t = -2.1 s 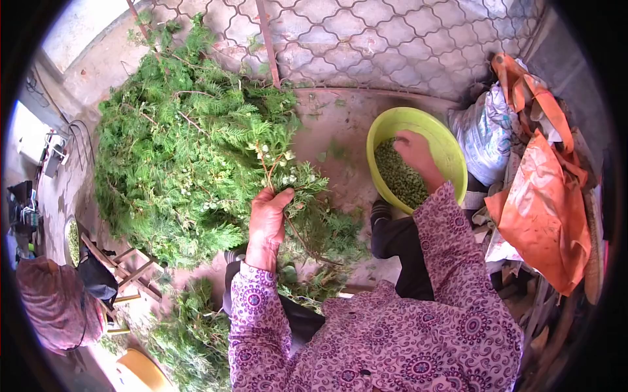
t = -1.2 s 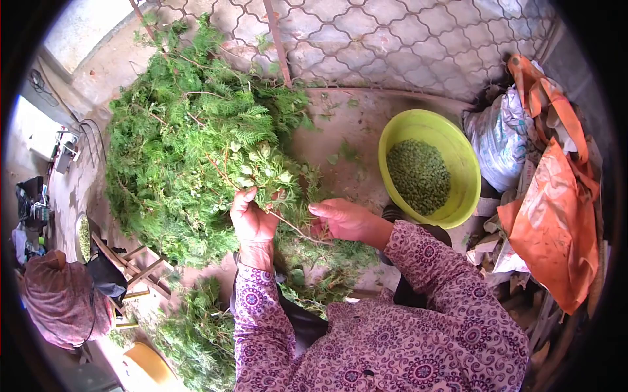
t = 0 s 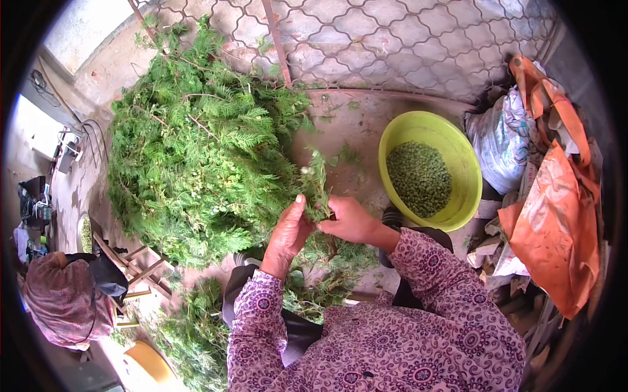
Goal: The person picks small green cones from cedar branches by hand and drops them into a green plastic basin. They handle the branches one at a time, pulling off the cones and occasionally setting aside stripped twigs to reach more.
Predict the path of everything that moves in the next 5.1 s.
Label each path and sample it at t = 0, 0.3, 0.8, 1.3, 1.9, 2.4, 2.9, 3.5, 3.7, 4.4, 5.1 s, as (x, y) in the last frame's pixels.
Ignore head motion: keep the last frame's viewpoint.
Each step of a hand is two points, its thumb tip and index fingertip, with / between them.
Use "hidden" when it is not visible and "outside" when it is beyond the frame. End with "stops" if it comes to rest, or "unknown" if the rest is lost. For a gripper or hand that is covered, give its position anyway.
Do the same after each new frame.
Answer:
cedar branch with green cones: (312, 196) (296, 204) (303, 209) (315, 210) (319, 219) (321, 217) (326, 222) (327, 214) (327, 214) (328, 217) (326, 221)
left hand: (299, 196)/(315, 195) (309, 198)/(310, 199) (312, 206)/(316, 208) (327, 219)/(328, 215) (317, 215)/(323, 211) (319, 215)/(325, 212) (318, 213)/(325, 210) (314, 202)/(320, 199) (321, 202)/(325, 200) (332, 226)/(331, 220) (332, 229)/(331, 219)
right hand: (321, 225)/(322, 210) (315, 239)/(311, 216) (317, 207)/(314, 192) (326, 208)/(322, 195) (353, 185)/(349, 186) (332, 208)/(330, 206) (369, 164)/(370, 159) (356, 211)/(348, 200) (349, 215)/(340, 203) (357, 189)/(351, 183) (358, 172)/(355, 169)

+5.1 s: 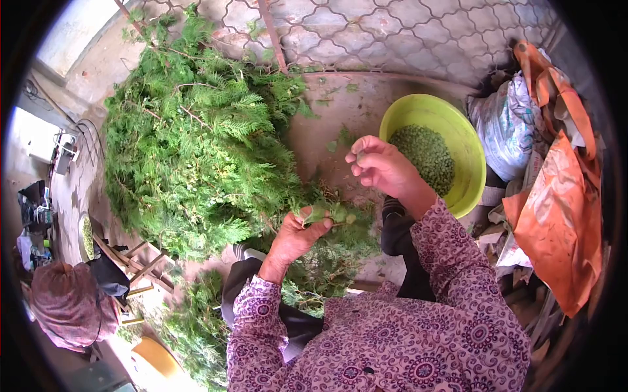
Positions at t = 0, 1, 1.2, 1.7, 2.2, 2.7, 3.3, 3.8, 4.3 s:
cedar branch with green cones: (324, 215) (314, 208) (316, 211) (327, 206) (325, 197) (304, 190) (295, 183) (270, 174) (282, 189)
left hand: (330, 223)/(329, 213) (333, 221)/(333, 211) (326, 226)/(327, 212) (324, 214)/(316, 204) (320, 205)/(315, 195) (308, 192)/(308, 195) (297, 187)/(291, 189) (264, 193)/(272, 188) (266, 187)/(275, 178)
right hand: (357, 162)/(354, 159) (337, 200)/(334, 194) (373, 151)/(365, 145) (361, 182)/(354, 176) (356, 157)/(355, 152) (316, 201)/(320, 205) (355, 150)/(352, 144) (375, 162)/(373, 151) (304, 209)/(301, 222)

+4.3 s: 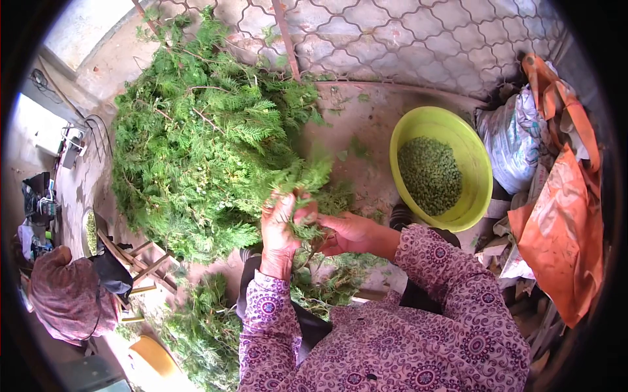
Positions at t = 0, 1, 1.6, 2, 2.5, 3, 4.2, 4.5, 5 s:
cedar branch with green cones: (298, 196) (316, 184) (313, 198) (320, 192) (315, 199) (311, 204) (309, 207) (316, 212) (310, 223)
left hand: (285, 194)/(293, 186) (306, 192)/(309, 184) (304, 194)/(302, 192) (313, 199)/(314, 198) (327, 207)/(317, 200) (312, 202)/(295, 205) (310, 205)/(308, 200) (308, 207)/(311, 203) (286, 201)/(299, 216)
right hand: (318, 217)/(313, 230) (332, 221)/(322, 207) (326, 228)/(324, 210) (339, 202)/(343, 206) (330, 219)/(328, 211) (351, 173)/(345, 165) (341, 174)/(340, 177) (335, 185)/(337, 187) (343, 183)/(341, 184)

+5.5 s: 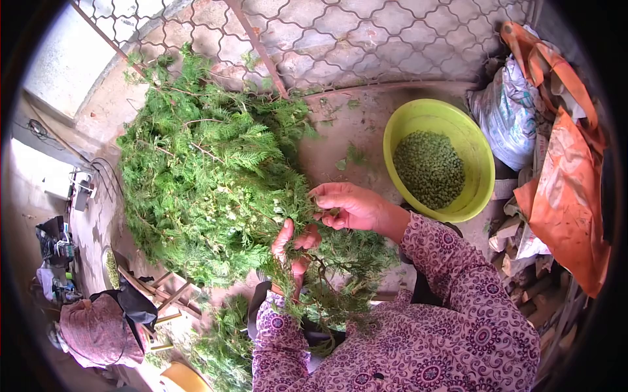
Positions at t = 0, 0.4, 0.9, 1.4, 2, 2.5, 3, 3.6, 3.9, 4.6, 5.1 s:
cedar branch with green cones: (304, 240) (306, 237) (311, 240) (302, 243) (308, 233) (308, 226) (315, 218) stops
left hand: (282, 221)/(296, 239) (285, 218)/(303, 227) (295, 223)/(314, 231) (298, 243)/(312, 240) (326, 243)/(324, 235) (317, 227)/(312, 222) (333, 231)/(326, 218) (327, 226)/(321, 218) (326, 231)/(318, 227) (327, 229)/(318, 224) (334, 232)/(324, 225)
right hand: (320, 200)/(313, 199) (315, 219)/(307, 205) (330, 199)/(326, 191) (419, 135)/(420, 118) (340, 221)/(329, 206) (361, 165)/(362, 159) (328, 225)/(329, 196) (327, 206)/(327, 204) (333, 191)/(332, 186) (332, 199)/(334, 198) (327, 210)/(326, 203)

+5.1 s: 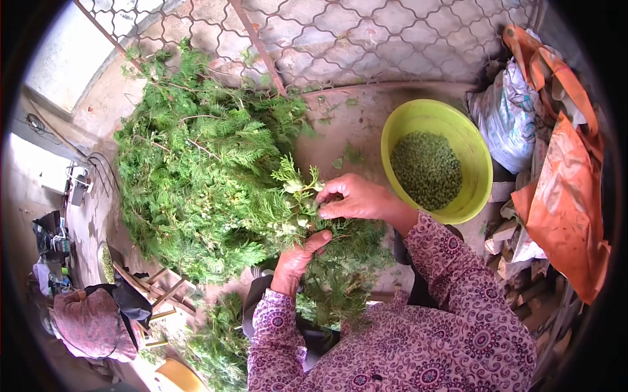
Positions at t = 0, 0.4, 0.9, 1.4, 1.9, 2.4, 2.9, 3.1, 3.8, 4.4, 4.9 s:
cedar branch with green cones: (309, 221) (306, 228) (302, 236) (305, 213) (308, 204) (300, 222) (314, 218) (313, 219) (314, 229) stops
left hand: (329, 233)/(319, 225) (313, 228)/(314, 224) (281, 213)/(302, 223) (304, 203)/(323, 199) (316, 205)/(307, 191) (302, 210)/(302, 206) (324, 216)/(318, 203) (326, 219)/(322, 206) (308, 212)/(311, 209) (316, 216)/(316, 211) (304, 212)/(310, 211)
right hand: (322, 210)/(322, 203) (350, 155)/(353, 154) (382, 158)/(381, 152) (319, 237)/(320, 216) (335, 205)/(330, 194) (326, 238)/(317, 213) (323, 214)/(325, 197) (324, 217)/(328, 203) (328, 219)/(332, 213) (332, 214)/(334, 209) (349, 203)/(341, 201)

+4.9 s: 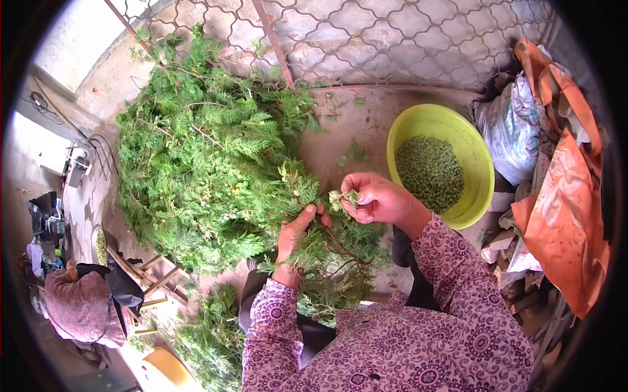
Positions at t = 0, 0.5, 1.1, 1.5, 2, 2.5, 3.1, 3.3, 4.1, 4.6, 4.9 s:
left hand: (310, 205)/(317, 205) (332, 216)/(324, 199) (317, 205)/(319, 209) (319, 209)/(319, 206) (316, 207)/(322, 211) (330, 209)/(328, 201) (336, 212)/(335, 206) (324, 208)/(323, 204) (316, 218)/(318, 217) (315, 224)/(319, 227) (314, 220)/(319, 225)
right hand: (359, 198)/(351, 196) (336, 208)/(338, 213) (347, 200)/(344, 197) (328, 217)/(326, 205) (340, 200)/(339, 194) (408, 144)/(408, 134) (341, 209)/(338, 199) (343, 201)/(343, 193) (358, 170)/(357, 174) (337, 198)/(332, 208) (340, 195)/(329, 206)

